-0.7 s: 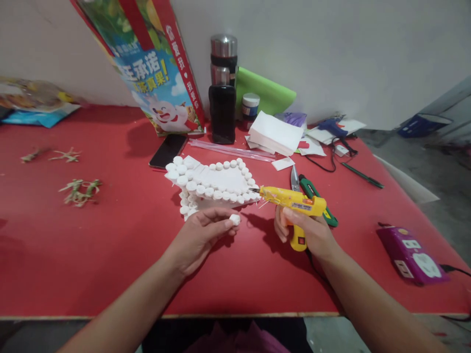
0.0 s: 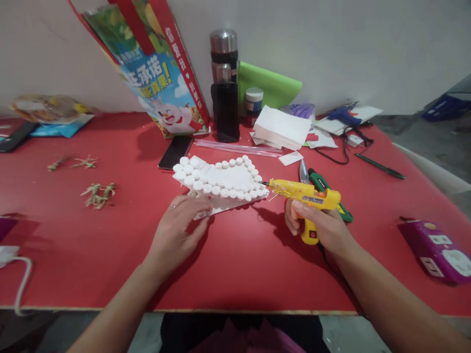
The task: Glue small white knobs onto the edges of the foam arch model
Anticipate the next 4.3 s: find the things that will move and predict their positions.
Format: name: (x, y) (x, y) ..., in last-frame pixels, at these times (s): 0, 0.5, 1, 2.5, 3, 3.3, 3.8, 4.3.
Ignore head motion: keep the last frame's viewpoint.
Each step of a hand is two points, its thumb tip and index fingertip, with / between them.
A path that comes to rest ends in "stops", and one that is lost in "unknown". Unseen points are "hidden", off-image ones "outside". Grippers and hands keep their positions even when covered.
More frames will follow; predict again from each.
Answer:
yellow hot glue gun: (309, 198) (311, 199) (311, 200) (314, 199) (314, 200) (314, 200) (318, 197) (321, 198)
small white knob: (223, 213) (211, 210) (208, 209) hidden hidden hidden hidden hidden

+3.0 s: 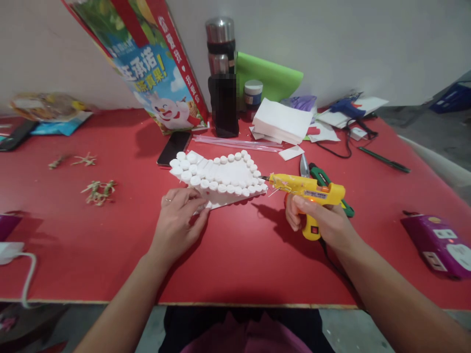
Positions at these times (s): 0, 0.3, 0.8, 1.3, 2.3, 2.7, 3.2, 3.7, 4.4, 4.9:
yellow hot glue gun: (312, 193) (312, 194) (317, 191) (322, 192) (378, 180) (391, 177) (404, 180) stops
white foam arch model: (217, 178) (217, 179) (217, 178) (217, 178) (212, 178) (212, 178) (212, 178) (214, 180) (221, 192) (206, 220)
left hand: (205, 207)/(208, 205) (205, 208)/(208, 205) (204, 209)/(207, 203) (204, 208)/(208, 205) (179, 196)/(169, 182) (184, 195)/(174, 182) (179, 196)/(172, 181) (191, 183)/(186, 165) (200, 201)/(197, 185) (186, 195)/(188, 171)
right hand: (292, 197)/(298, 218) (293, 197)/(298, 219) (295, 195)/(300, 217) (296, 194)/(300, 217) (341, 179)/(345, 193) (355, 175)/(354, 186) (385, 200)/(383, 198) (282, 216)/(282, 234) (270, 202)/(278, 219) (278, 199)/(273, 202)

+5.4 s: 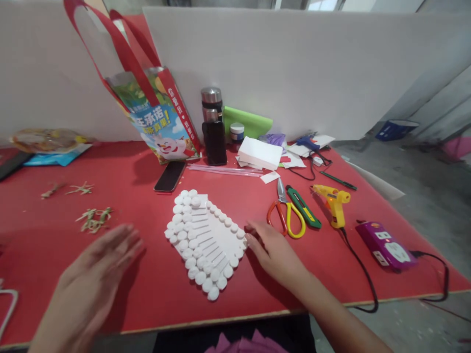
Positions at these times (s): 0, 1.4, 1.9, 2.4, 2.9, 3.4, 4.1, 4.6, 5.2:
white foam arch model: (205, 242) hidden (153, 194) stops
white paper tissue: hidden hidden hidden hidden hidden (255, 150) (263, 117) (209, 206) (216, 214)
white paper tissue: hidden hidden hidden hidden hidden hidden hidden (235, 181) (240, 200)
right hand: (248, 235)/(243, 230) (252, 246)/(244, 244) (252, 246)/(244, 245) (252, 232)/(244, 226) (261, 161)/(260, 151) (264, 149)/(266, 154) (284, 110)/(283, 115) (244, 185)/(243, 190) (234, 201)/(231, 198)

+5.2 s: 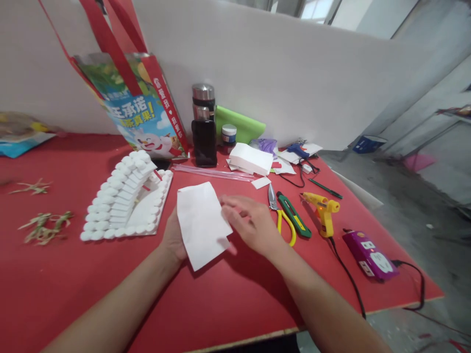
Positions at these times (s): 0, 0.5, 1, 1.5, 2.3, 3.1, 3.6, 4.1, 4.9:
white paper tissue: (202, 224) (207, 262) (216, 191) (202, 199) (227, 214) (216, 210) (215, 212) (219, 216) (228, 207)
white paper tissue: (232, 212) (236, 231) (241, 195) (233, 197) (230, 189) stops
left hand: (190, 192)/(219, 196) (228, 222)/(245, 235) (191, 186)/(210, 185) (203, 200)/(200, 191) (216, 208)/(211, 196) (210, 205)/(202, 193) (213, 206)/(207, 197) (215, 207)/(208, 198) (211, 206)/(212, 198)
right hand: (224, 210)/(220, 206) (221, 218)/(228, 194) (251, 190)/(251, 179) (237, 202)/(237, 183) (230, 200)/(234, 212) (228, 205)/(231, 207) (227, 209)/(227, 204) (231, 214)/(235, 209) (229, 202)/(230, 213)

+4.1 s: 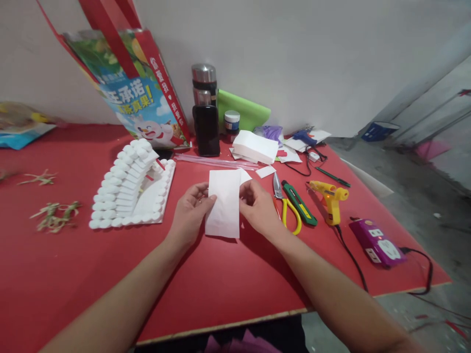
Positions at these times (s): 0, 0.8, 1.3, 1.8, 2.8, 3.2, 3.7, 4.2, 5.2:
white paper tissue: (223, 204) (232, 194) (226, 199) (228, 195) (233, 201) (233, 201) (228, 202) (225, 199) (224, 199)
left hand: (219, 195)/(212, 186) (215, 193)/(216, 186) (212, 190)/(212, 192) (209, 186)/(208, 190) (206, 194)/(204, 194) (203, 195)/(205, 191) (215, 197)/(207, 181) (216, 195)/(213, 188) (218, 197)/(214, 191)
right hand: (235, 201)/(239, 197) (233, 190)/(234, 201) (234, 189)/(236, 199) (243, 189)/(243, 189) (254, 187)/(254, 187) (261, 178)/(254, 186) (244, 194)/(245, 178) (243, 193)/(244, 187) (235, 199)/(235, 190)

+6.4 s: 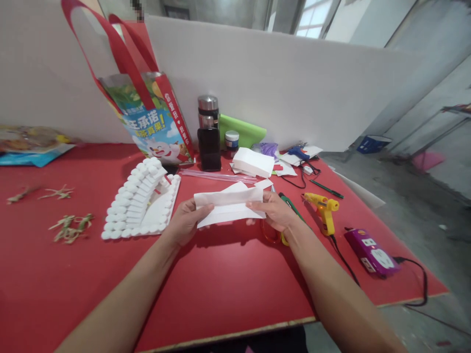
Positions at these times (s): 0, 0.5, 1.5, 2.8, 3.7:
white paper tissue: (230, 206) (235, 225) (229, 225) (212, 190) (219, 195)
scissors with red and yellow handles: (274, 231) (274, 231) (274, 231) (281, 226) (247, 224)
left hand: (218, 207)/(216, 204) (207, 208)/(225, 217) (230, 236)/(230, 236) (216, 201)/(209, 208) (221, 205)/(219, 210)
right hand: (246, 204)/(243, 202) (252, 207)/(253, 210) (238, 207)/(249, 208) (265, 234)/(269, 217) (230, 236)/(239, 223)

